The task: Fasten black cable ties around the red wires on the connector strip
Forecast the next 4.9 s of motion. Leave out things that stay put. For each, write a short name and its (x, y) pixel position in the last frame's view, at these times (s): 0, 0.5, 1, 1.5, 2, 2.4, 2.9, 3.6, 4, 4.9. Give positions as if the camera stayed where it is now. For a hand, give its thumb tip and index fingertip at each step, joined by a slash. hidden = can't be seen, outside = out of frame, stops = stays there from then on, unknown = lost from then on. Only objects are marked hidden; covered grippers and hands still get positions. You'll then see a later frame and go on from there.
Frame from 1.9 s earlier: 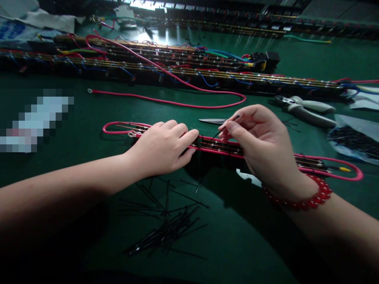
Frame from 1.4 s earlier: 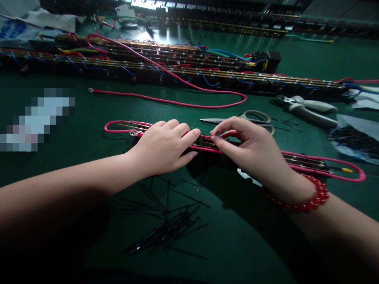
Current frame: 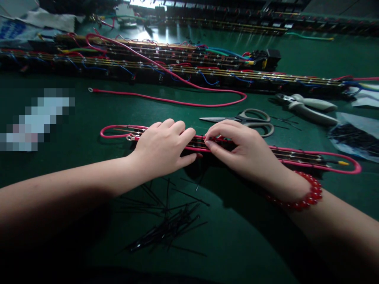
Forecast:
left hand: (193, 150)/(188, 136) (193, 150)/(194, 134) (195, 152)/(200, 148) (194, 156)/(199, 159) (197, 158)/(196, 164) (200, 159)/(201, 161) (202, 149)/(197, 151) (200, 148)/(197, 150) (199, 148)/(198, 150) (197, 150)/(197, 150)
right hand: (208, 142)/(205, 144) (209, 142)/(207, 145) (210, 141)/(206, 143) (210, 140)/(207, 143) (208, 142)/(205, 145) (209, 141)/(206, 145) (208, 147)/(204, 149) (207, 146)/(205, 155) (207, 149)/(204, 157) (205, 149)/(204, 153)

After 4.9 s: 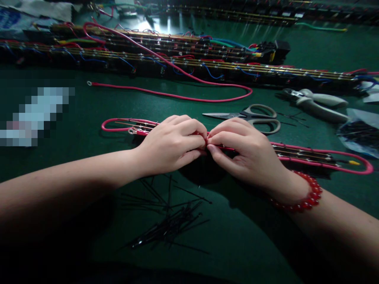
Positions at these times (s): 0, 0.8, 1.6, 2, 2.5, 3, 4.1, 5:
left hand: (201, 146)/(200, 147) (200, 147)/(199, 145) (199, 148)/(201, 147) (187, 154)/(200, 153) (193, 150)/(196, 152) (204, 151)/(203, 152) (206, 159)/(197, 153) (198, 154)/(197, 152)
right hand: (209, 145)/(208, 150) (209, 145)/(209, 151) (213, 139)/(209, 144) (213, 137)/(211, 143) (213, 137)/(210, 142) (213, 140)/(207, 144) stops

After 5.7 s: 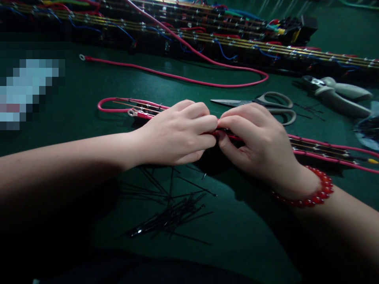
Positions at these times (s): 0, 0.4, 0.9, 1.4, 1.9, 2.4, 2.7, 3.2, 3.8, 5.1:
black connector strip with red wires: (238, 137) (238, 138) (238, 138) (237, 138) (237, 138) (237, 138) (236, 138) (236, 138) (241, 137) (246, 132)
left hand: (204, 144)/(205, 144) (204, 144)/(205, 145) (204, 145)/(205, 146) (204, 145)/(205, 146) (204, 145)/(203, 146) (205, 145)/(204, 143) (204, 146)/(201, 146) (203, 146)/(202, 145) (200, 136)/(210, 134) (202, 155)/(211, 158)
right hand: (219, 133)/(210, 135) (219, 133)/(211, 136) (219, 134)/(210, 136) (219, 133)/(208, 135) (219, 133)/(209, 135) (219, 133)/(213, 132) (219, 132)/(214, 131) (220, 132)/(213, 131) (221, 134)/(212, 132) (242, 123)/(228, 120)

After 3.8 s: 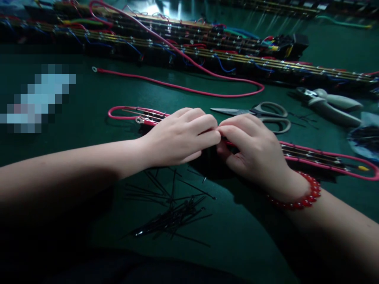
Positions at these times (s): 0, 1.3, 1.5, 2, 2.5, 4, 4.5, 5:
black connector strip with red wires: (238, 144) (243, 140) (243, 141) (243, 141) (242, 141) (248, 141) (246, 140) (244, 140)
black cable tie: hidden hidden hidden hidden hidden (218, 146) (243, 120) (244, 115)
left hand: (201, 142)/(209, 140) (202, 159)/(210, 163) (204, 162)/(203, 166) (205, 155)/(202, 159) (205, 158)/(201, 160) (213, 142)/(213, 141) (209, 133)/(212, 124) (207, 139)/(212, 131)
right hand: (219, 141)/(211, 139) (238, 131)/(226, 129) (236, 131)/(225, 129) (235, 132)/(224, 132) (234, 130)/(225, 133) (221, 150)/(220, 152) (235, 124)/(239, 126) (236, 117)/(237, 116)

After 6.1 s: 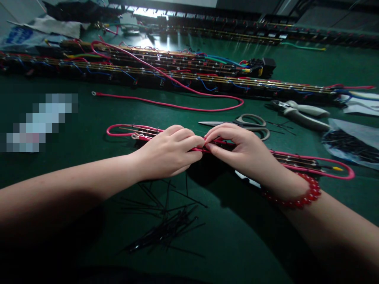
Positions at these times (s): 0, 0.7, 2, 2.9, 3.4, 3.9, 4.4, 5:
left hand: (193, 155)/(195, 154) (192, 156)/(213, 146) (192, 156)/(203, 153) (190, 158)/(195, 156) (196, 159)/(196, 156) (197, 163)/(195, 157) (202, 170)/(194, 158) (198, 167)/(194, 156)

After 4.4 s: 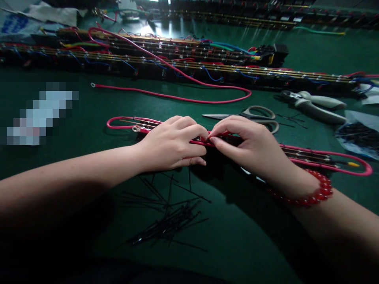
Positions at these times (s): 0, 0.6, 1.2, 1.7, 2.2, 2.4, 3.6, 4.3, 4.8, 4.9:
black cable tie: (208, 137) (209, 137) (207, 138) (208, 140) (205, 144) (205, 145) (207, 149) (210, 143) stops
left hand: (207, 164)/(198, 153) (202, 162)/(197, 151) (209, 157)/(197, 152) (205, 148)/(204, 150) (204, 147)/(199, 146) (203, 147)/(199, 147) (206, 147)/(200, 147) (203, 146)/(207, 141) stops
right hand: (214, 138)/(210, 141) (214, 139)/(208, 140) (212, 137)/(211, 139) (211, 136)/(210, 139) (210, 143)/(207, 145) (208, 146)/(206, 148) (210, 148)/(207, 151) (212, 146)/(210, 150) (214, 150)/(213, 156) (214, 152)/(214, 158)

